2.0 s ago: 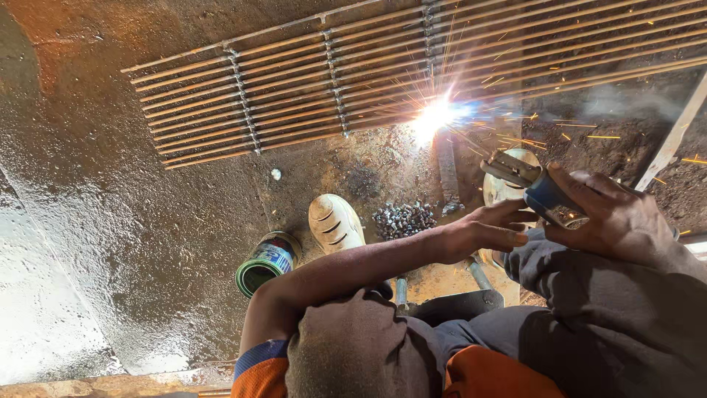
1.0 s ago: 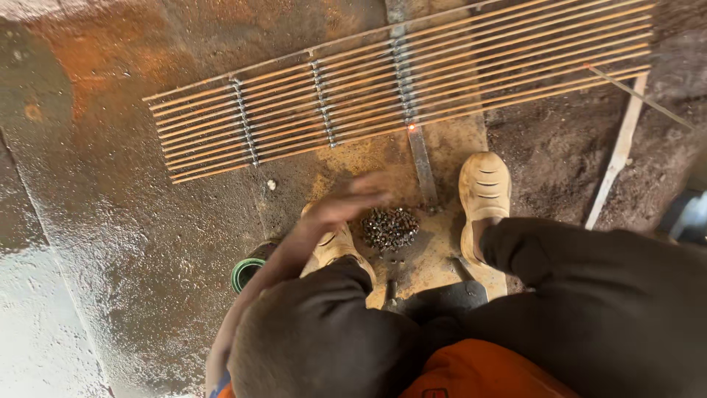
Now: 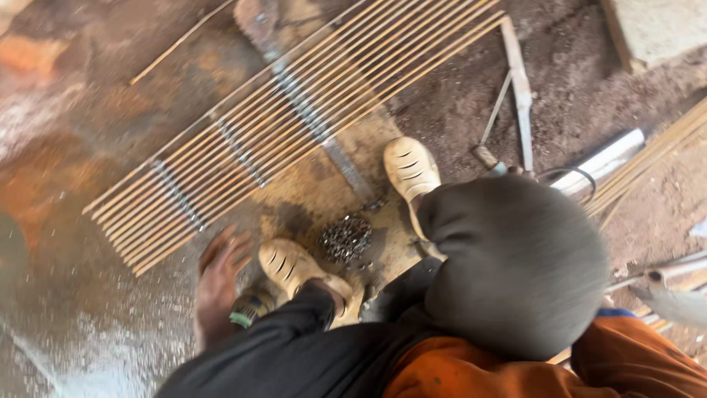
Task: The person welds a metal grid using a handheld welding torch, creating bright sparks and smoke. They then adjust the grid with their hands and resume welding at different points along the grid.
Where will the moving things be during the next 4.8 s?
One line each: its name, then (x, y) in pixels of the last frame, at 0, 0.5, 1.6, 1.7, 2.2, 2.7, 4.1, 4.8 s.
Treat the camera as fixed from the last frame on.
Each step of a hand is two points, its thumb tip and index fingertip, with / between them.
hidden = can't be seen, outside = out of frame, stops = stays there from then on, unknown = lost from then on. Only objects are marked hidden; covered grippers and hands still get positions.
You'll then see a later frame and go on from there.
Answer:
rusty metal rod grid: (304, 105) (304, 105) (304, 105) (304, 105) (272, 113) (268, 118) (208, 165) (189, 173)
blue-handled welding electrode holder: (497, 168) (487, 188) (462, 182) stops
left hand: (227, 242)/(235, 226) (158, 293)/(167, 276) (352, 67)/(320, 3) (356, 68)/(324, 1) (359, 75)/(338, 0) (362, 80)/outside (302, 122)/(279, 51) (284, 137)/(260, 62)
right hand: (490, 179)/(504, 172) (478, 191)/(492, 180) (426, 95)/(392, 38) (427, 89)/(390, 39) (427, 89)/(391, 42) (433, 85)/(398, 46) (379, 126)/(339, 93) (348, 139)/(312, 108)

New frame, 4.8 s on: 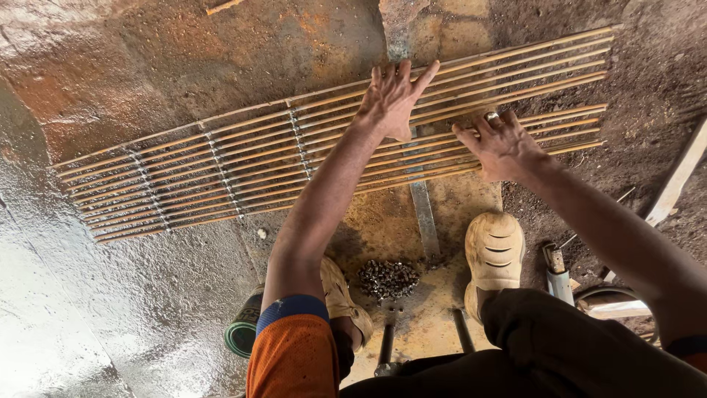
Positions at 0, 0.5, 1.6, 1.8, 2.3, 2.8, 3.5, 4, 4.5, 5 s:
rusty metal rod grid: (323, 142) (325, 141) (324, 143) (324, 147) (322, 138) (325, 133) (326, 135) (336, 134) stops
left hand: (407, 139)/(435, 57) (246, 59)/outside (284, 277)/(285, 256) (295, 291)/(310, 263) (400, 277)/(404, 258) (455, 230)/(450, 209) (470, 245)/(479, 221) (248, 311)/(254, 289) (263, 337)/(256, 316) (231, 321)/(220, 310)
right hand: (470, 175)/(453, 126) (491, 129)/(493, 103) (517, 121)/(506, 102) (503, 114)/(509, 97) (531, 34)/(531, 15) (536, 31)/(530, 21) (526, 23)/(530, 9) (522, 92)/(543, 73) (449, 210)/(434, 198) (418, 254)/(405, 242)

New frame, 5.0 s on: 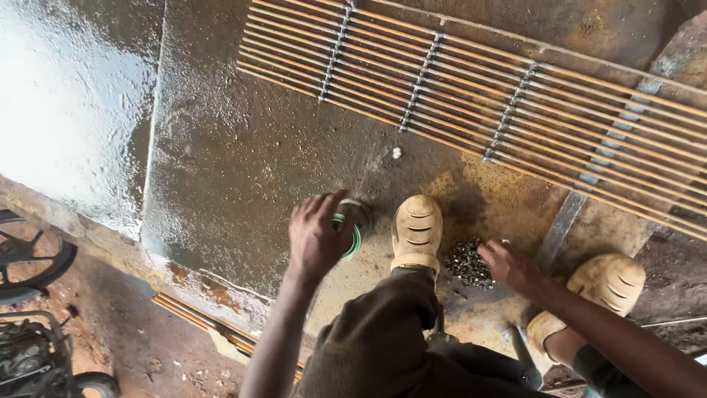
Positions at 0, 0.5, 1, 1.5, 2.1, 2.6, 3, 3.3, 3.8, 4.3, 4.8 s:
left hand: (350, 206)/(345, 189) (407, 223)/(403, 203) (407, 224)/(404, 204) (448, 235)/(453, 215) (496, 215)/(503, 202) (587, 140)/(630, 104) (584, 132)/(604, 114) (585, 120)/(584, 120) (604, 122)/(607, 114) (575, 122)/(574, 118) (566, 133)/(566, 129)
right hand: (487, 263)/(480, 246) (483, 248)/(481, 239) (477, 250)/(480, 247) (545, 197)/(546, 192) (619, 175)/(627, 171) (667, 117)/(661, 117) (654, 113)/(649, 111) (651, 114)/(645, 117) (642, 133)/(631, 133) (524, 227)/(521, 221) (479, 246)/(468, 233)

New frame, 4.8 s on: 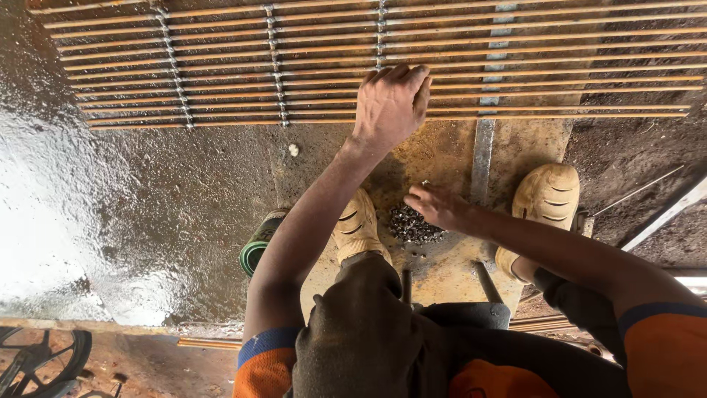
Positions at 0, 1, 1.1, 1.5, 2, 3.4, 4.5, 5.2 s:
left hand: (422, 78)/(422, 74) (459, 72)/(475, 20) (459, 70)/(475, 17) (469, 55)/(475, 32) (464, 53)/(466, 29) (462, 78)/(473, 31) (466, 61)/(472, 34) (407, 72)/(409, 64)
right hand: (421, 206)/(406, 199) (521, 27)/(510, 26) (515, 23)/(506, 19) (510, 27)/(499, 27) (516, 34)/(505, 36) (520, 29)/(511, 29) (519, 39)/(505, 39) (395, 203)/(383, 192)

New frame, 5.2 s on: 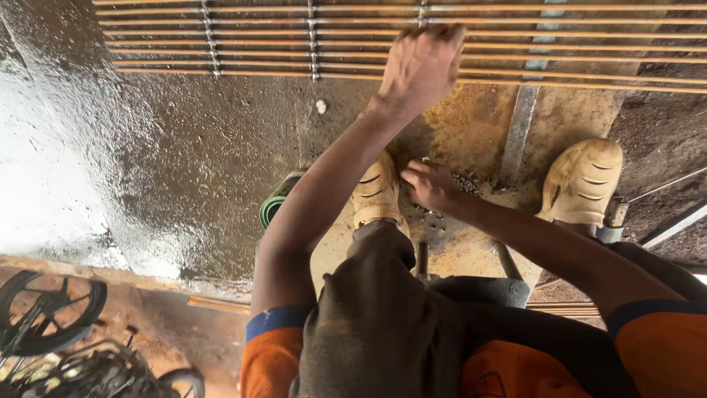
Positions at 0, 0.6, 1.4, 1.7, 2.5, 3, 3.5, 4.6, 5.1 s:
left hand: (447, 42)/(451, 34) (453, 50)/(446, 54) (491, 62)/(515, 10) (501, 58)/(509, 21) (457, 26)/(467, 13) (409, 57)/(411, 56) (457, 62)/(455, 57) (496, 61)/(496, 54) (504, 56)/(515, 35)
right hand: (416, 184)/(404, 171) (463, 114)/(463, 113) (574, 12)/(566, 12) (563, 16)/(554, 12) (415, 179)/(418, 169) (407, 188)/(402, 177) (437, 155)/(444, 149) (561, 29)/(554, 27) (564, 35)/(550, 28)

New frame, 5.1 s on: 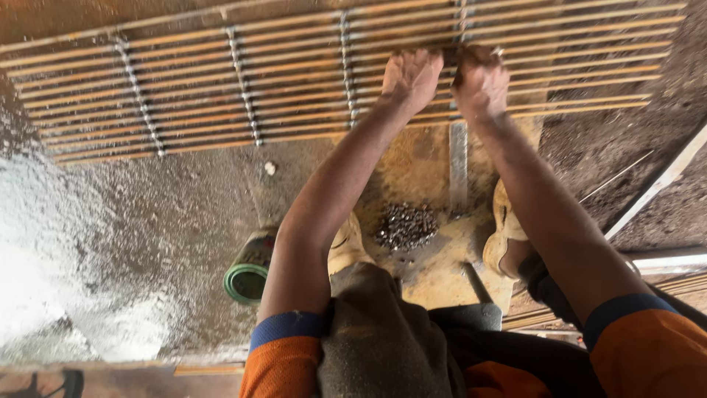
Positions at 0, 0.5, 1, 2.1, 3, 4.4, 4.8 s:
left hand: (427, 79)/(433, 59) (442, 64)/(436, 64) (425, 75)/(425, 61) (392, 79)/(399, 73) (425, 105)/(430, 57) (419, 103)/(427, 67) (423, 105)/(429, 74)
right hand: (473, 55)/(459, 50) (472, 47)/(464, 48) (468, 59)/(458, 51) (393, 201)/(393, 197) (472, 58)/(465, 58) (418, 139)/(413, 137) (477, 76)/(469, 73)

